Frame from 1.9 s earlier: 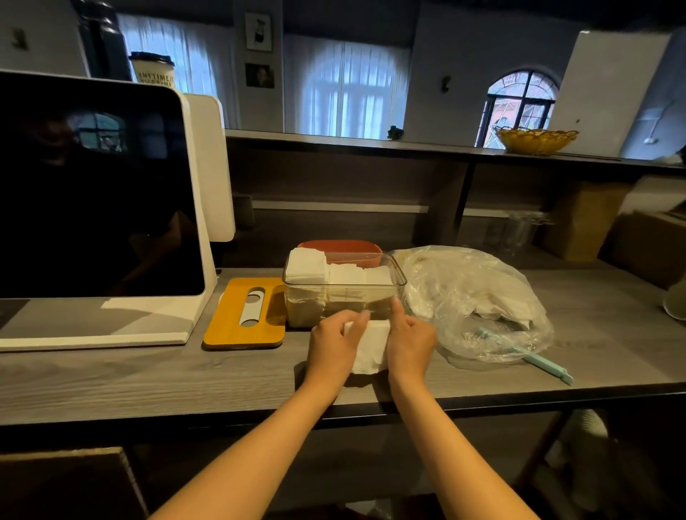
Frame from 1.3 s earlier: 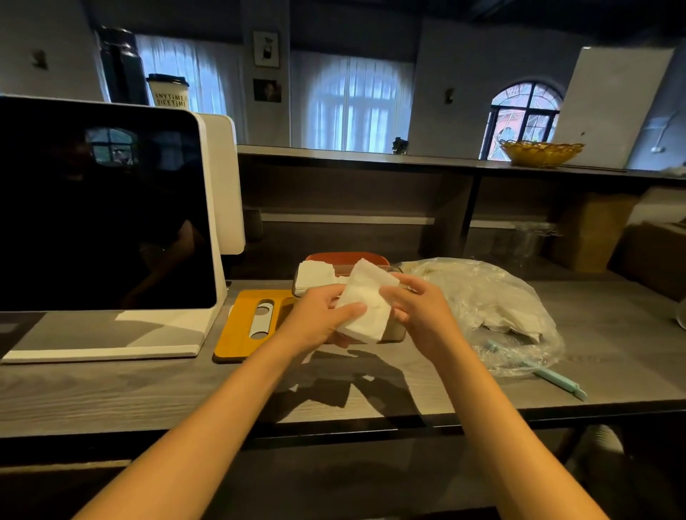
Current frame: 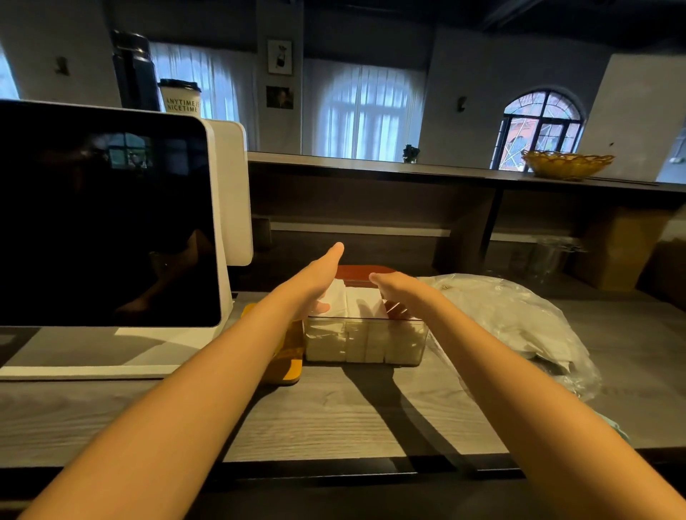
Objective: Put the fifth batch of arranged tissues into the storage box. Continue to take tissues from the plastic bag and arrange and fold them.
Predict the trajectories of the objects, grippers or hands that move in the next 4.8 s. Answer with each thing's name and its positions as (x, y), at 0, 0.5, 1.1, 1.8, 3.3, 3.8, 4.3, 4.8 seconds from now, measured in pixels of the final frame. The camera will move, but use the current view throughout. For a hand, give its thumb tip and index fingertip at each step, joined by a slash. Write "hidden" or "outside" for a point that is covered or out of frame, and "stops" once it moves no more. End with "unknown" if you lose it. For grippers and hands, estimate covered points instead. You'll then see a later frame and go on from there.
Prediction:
bunch of loose white tissues: hidden hidden hidden hidden hidden (514, 299) (538, 285) (510, 264)
clear plastic bag of tissues: (514, 327) (514, 327) (514, 327) (520, 333) (500, 322) (511, 323) (528, 329) (550, 338)
left hand: (342, 244)/(331, 262) (334, 231)/(334, 240) (494, 295)/(512, 303) (488, 327)/(484, 321) (465, 285)/(475, 297) (467, 289)/(478, 297) (480, 294)/(490, 303) (452, 268)/(481, 270)
right hand: (370, 272)/(381, 287) (377, 246)/(368, 263) (557, 299)/(530, 299) (576, 339)/(552, 358) (484, 297)/(494, 324) (511, 283)/(515, 311) (548, 263)/(541, 284) (526, 226)/(523, 230)

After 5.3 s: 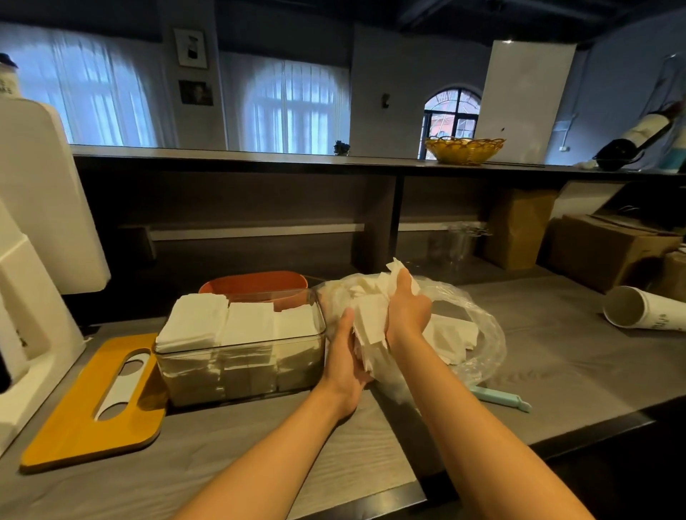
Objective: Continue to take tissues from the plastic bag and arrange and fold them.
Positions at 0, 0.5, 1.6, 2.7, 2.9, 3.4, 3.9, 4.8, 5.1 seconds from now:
bunch of loose white tissues: (377, 311) (382, 305) (378, 328) (378, 318) (370, 315) (372, 316) (376, 320) stops
left hand: (354, 309)/(369, 310) (370, 318)/(372, 311) (380, 321)/(370, 320) (358, 314)/(363, 310) (360, 308)/(364, 307) (376, 324)/(366, 312) (361, 310)/(361, 308) (365, 300)/(362, 307) (360, 302)/(363, 305)
right hand: (406, 271)/(392, 287) (398, 275)/(393, 277) (388, 311)/(393, 305) (425, 277)/(421, 272) (383, 299)/(377, 300) (386, 292)/(393, 262) (392, 290)/(389, 283) (365, 291)/(359, 290) (370, 289)/(366, 270)

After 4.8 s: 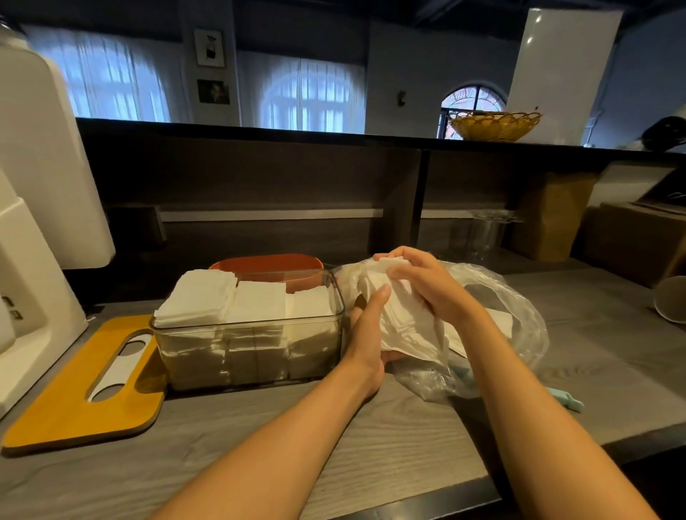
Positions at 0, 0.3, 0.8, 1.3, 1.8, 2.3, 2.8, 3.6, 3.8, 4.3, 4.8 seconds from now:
bunch of loose white tissues: (402, 309) (402, 306) (411, 302) (396, 303) (390, 295) (408, 297) (393, 307) (407, 304) (402, 309) (403, 312) (428, 303)
left hand: (389, 279)/(384, 290) (383, 282)/(385, 289) (385, 283)/(381, 288) (389, 296)/(379, 294) (365, 285)/(366, 287) (367, 283)/(374, 285) (353, 281)/(382, 282) (351, 281)/(382, 281) (350, 280)/(382, 281) (352, 280)/(389, 282) (379, 301)/(373, 287)
right hand: (387, 272)/(381, 270) (394, 269)/(389, 248) (446, 237)/(456, 215) (397, 256)/(397, 232) (387, 279)/(389, 266) (443, 251)/(444, 240) (395, 298)/(386, 284) (410, 273)/(397, 270) (396, 298)/(373, 282) (399, 297)/(391, 289) (460, 275)/(443, 259)

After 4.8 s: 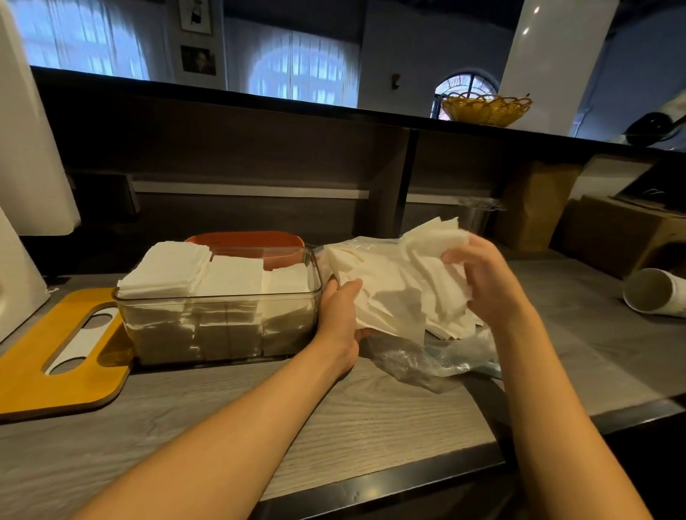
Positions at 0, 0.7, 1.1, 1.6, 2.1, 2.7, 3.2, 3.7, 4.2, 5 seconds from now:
bunch of loose white tissues: (407, 284) (386, 286) (418, 280) (399, 288) (383, 273) (380, 285) (429, 266) (455, 275) (441, 311) (410, 301)
left hand: (360, 280)/(354, 267) (366, 278)/(347, 266) (365, 280)/(350, 268) (353, 274)/(349, 263) (345, 263)/(357, 260) (362, 262)/(357, 259) (357, 271)/(376, 275) (390, 305)/(375, 273) (390, 284)/(380, 261) (377, 280)/(380, 274)
right hand: (441, 256)/(425, 240) (394, 277)/(400, 274) (445, 260)/(445, 244) (414, 275)/(406, 256) (393, 256)/(398, 250) (383, 266)/(395, 262) (440, 239)/(446, 222) (462, 251)/(452, 240) (440, 300)/(431, 285) (410, 281)/(409, 274)

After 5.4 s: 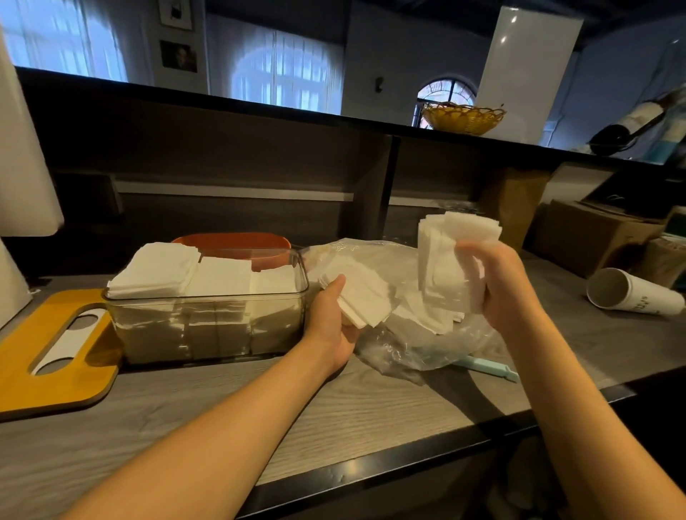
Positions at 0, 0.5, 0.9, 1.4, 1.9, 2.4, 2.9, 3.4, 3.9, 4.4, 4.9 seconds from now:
bunch of loose white tissues: (446, 266) (373, 299) (378, 276) (415, 269) (368, 284) (362, 287) (377, 286) (420, 261) (387, 295) (401, 287) (413, 283)
left hand: (347, 275)/(355, 273) (324, 264)/(363, 266) (335, 267)/(358, 267) (348, 283)/(347, 272) (357, 263)/(357, 263) (369, 281)/(353, 268) (349, 280)/(346, 267) (344, 277)/(343, 269) (345, 276)/(345, 266) (338, 277)/(335, 270) (338, 274)/(335, 266)
right hand: (452, 249)/(454, 235) (362, 282)/(363, 270) (383, 262)/(380, 247) (419, 254)/(423, 242) (373, 270)/(371, 271) (374, 276)/(375, 279) (385, 272)/(389, 267) (423, 244)/(423, 234) (382, 277)/(387, 259) (407, 276)/(399, 252) (423, 265)/(409, 247)

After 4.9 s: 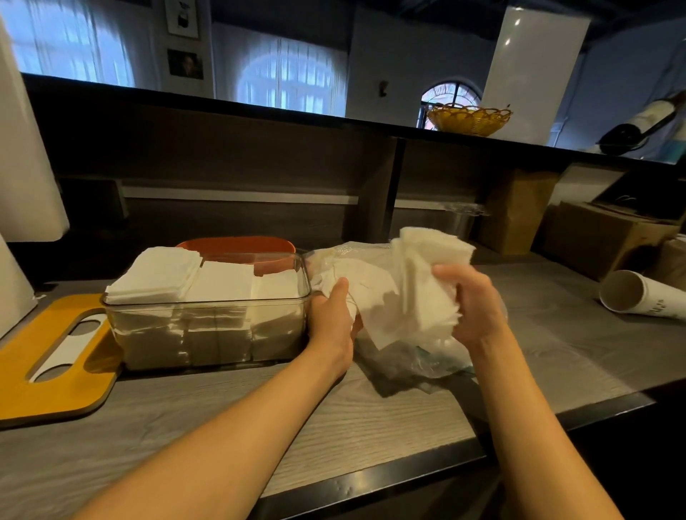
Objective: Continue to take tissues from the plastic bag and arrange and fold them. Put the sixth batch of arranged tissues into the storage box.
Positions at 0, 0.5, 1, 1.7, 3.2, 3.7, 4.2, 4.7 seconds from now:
bunch of loose white tissues: (420, 287) (397, 314) (449, 261) (392, 302) (283, 344) (241, 388) (243, 392) (241, 395)
left hand: (344, 278)/(340, 270) (339, 274)/(346, 265) (358, 283)/(349, 274) (340, 277)/(357, 275) (270, 368)/(256, 321) (212, 350)/(211, 328) (202, 341)/(211, 330) (187, 343)/(195, 330)
right hand: (431, 269)/(416, 250) (390, 296)/(389, 288) (457, 247)/(443, 229) (387, 290)/(379, 278) (301, 338)/(302, 307) (252, 343)/(271, 323) (269, 332)/(261, 351) (261, 342)/(258, 339)

